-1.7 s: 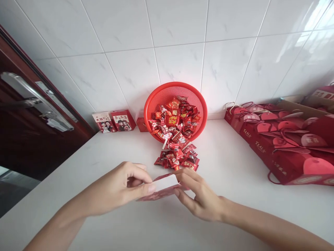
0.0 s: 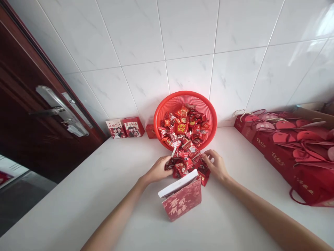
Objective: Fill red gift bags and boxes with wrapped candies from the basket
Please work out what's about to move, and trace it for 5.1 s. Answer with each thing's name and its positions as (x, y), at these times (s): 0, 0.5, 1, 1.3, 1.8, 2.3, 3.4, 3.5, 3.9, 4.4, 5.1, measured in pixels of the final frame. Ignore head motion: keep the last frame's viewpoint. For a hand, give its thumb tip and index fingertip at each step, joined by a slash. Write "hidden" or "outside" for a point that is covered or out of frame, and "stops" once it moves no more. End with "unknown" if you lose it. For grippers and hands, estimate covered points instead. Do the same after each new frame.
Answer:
handful of red wrapped candies: hidden hidden hidden hidden hidden (192, 160) (189, 154) (189, 154) (197, 144) (198, 145) (194, 148)
left hand: (175, 171)/(177, 164) (165, 167)/(166, 157) (182, 177)/(179, 175) (178, 170)/(179, 167) (173, 159)/(172, 154) (173, 155)/(178, 159) (187, 154)/(185, 158) (187, 155)/(184, 160) (187, 160)/(190, 157) (196, 184)/(200, 188) (186, 163)/(184, 152)
right hand: (202, 154)/(203, 159) (204, 154)/(204, 158) (204, 154)/(203, 158) (204, 155)/(203, 158) (204, 154)/(202, 155) (187, 162)/(186, 159) (188, 156)/(187, 152) (188, 158)/(186, 152) (198, 149)/(199, 148) (199, 148)/(199, 146) (195, 150)/(195, 150)

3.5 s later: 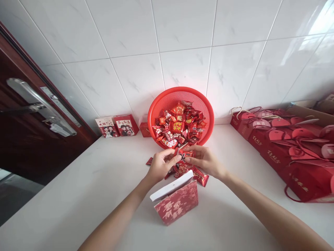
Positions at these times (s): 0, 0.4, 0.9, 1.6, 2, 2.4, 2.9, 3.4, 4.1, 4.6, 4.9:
handful of red wrapped candies: (185, 155) (193, 144) (194, 144) (190, 148) (187, 151) (187, 151) (194, 144) (196, 143) (191, 147) (188, 150) (197, 144)
left hand: (183, 156)/(180, 160) (183, 161)/(186, 158) (192, 186)/(197, 189) (182, 164)/(180, 152) (180, 153)/(176, 149) (180, 152)/(177, 148) (185, 173)/(183, 169) (183, 171)/(187, 162) (179, 157)/(179, 152) (179, 153)/(176, 148) (184, 163)/(185, 164)
right hand: (184, 159)/(182, 152) (194, 149)/(195, 148) (196, 148)/(195, 145) (191, 150)/(191, 150) (188, 154)/(187, 153) (188, 155)/(188, 155) (193, 145)/(193, 147) (194, 144)/(195, 145) (192, 148)/(192, 149) (188, 152)/(189, 153) (195, 145)/(196, 144)

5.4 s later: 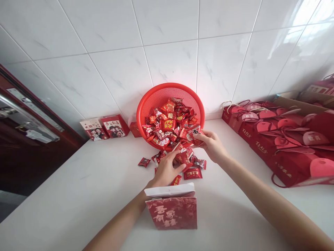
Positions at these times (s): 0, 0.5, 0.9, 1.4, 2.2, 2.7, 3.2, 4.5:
handful of red wrapped candies: (195, 135) (200, 132) (199, 132) (197, 134) (194, 139) (190, 142) (189, 144) (186, 148)
left hand: (184, 164)/(182, 152) (162, 126)/(157, 120) (180, 166)/(186, 164) (180, 158)/(183, 155) (172, 149)/(172, 152) (174, 151)/(170, 143) (172, 152)/(170, 138) (178, 154)/(175, 147)
right hand: (191, 134)/(191, 136) (196, 130)/(195, 132) (196, 131)/(195, 132) (194, 134)/(192, 134) (188, 137)/(189, 139) (185, 141)/(188, 142) (183, 143)/(184, 143) (180, 150)/(180, 147)

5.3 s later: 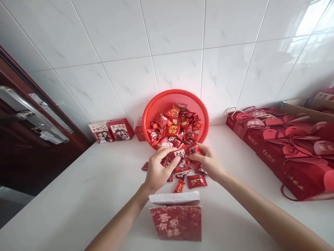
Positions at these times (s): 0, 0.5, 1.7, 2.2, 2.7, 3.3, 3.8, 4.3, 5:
handful of red wrapped candies: (193, 152) (189, 155) (198, 144) (199, 142) (196, 148) (192, 152) (192, 155) (195, 151) (190, 154)
red candy packet with white label: (179, 155) (179, 162) (190, 145) (190, 144) (189, 155) (183, 159) (184, 161) (188, 154) (181, 155)
left hand: (178, 156)/(178, 151) (180, 166)/(182, 152) (179, 164)/(180, 160) (178, 162)/(177, 152) (175, 149)/(172, 160) (183, 155)/(183, 157) (177, 144)/(176, 147) (180, 145)/(179, 146) (182, 160)/(181, 161)
right hand: (187, 156)/(188, 152) (185, 152)/(184, 153) (193, 146)/(196, 139) (194, 144)/(198, 137) (191, 148)/(194, 140) (187, 153)/(189, 146) (188, 156)/(190, 147) (192, 152)/(193, 143) (186, 158)/(187, 147)

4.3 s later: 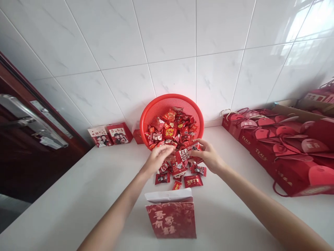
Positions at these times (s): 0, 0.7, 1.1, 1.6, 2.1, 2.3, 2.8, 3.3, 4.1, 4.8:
red gift bag with gold characters: (172, 217) (172, 217) (172, 217) (172, 217) (175, 195) (178, 200) (178, 200) (178, 202) (179, 203) (182, 195)
handful of red wrapped candies: (190, 152) (185, 155) (186, 158) (197, 145) (198, 160) (197, 165) (196, 174) (192, 177) (171, 196) hidden
red candy packet with white label: (183, 155) (176, 156) (176, 157) (185, 143) (184, 164) (181, 169) hidden hidden hidden hidden
left hand: (175, 147)/(175, 148) (177, 161)/(177, 162) (177, 161)/(175, 164) (157, 207)/(162, 209) (175, 174)/(173, 186) (178, 192)/(181, 178) (177, 207)/(182, 174) (179, 209)/(181, 172) (180, 213)/(186, 172) (182, 175)/(187, 164)
right hand: (186, 153)/(188, 145) (181, 159)/(182, 148) (180, 164)/(179, 153) (188, 147)/(190, 145) (190, 164)/(189, 159) (190, 170)/(184, 164) (187, 179)/(173, 168) (182, 180)/(173, 168) (181, 189)/(162, 184) (189, 189)/(189, 182)

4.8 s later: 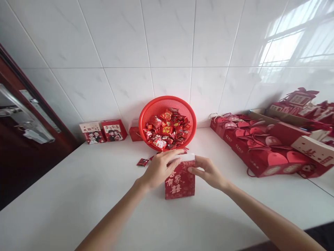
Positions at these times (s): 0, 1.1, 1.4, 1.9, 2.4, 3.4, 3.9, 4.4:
red gift bag with gold characters: (180, 177) (207, 197) (224, 199) outside outside hidden hidden outside
red gift bag with gold characters: hidden hidden hidden hidden hidden hidden outside (144, 216)
left hand: (181, 159)/(185, 152) (197, 175)/(199, 172) (198, 182)/(200, 179) (207, 202)/(208, 208) (207, 204)/(207, 210) unknown
right hand: (187, 169)/(186, 166) (214, 170)/(206, 173) (239, 182)/(235, 187) outside outside outside/(174, 239) outside/(179, 230) (187, 211)/(177, 189)

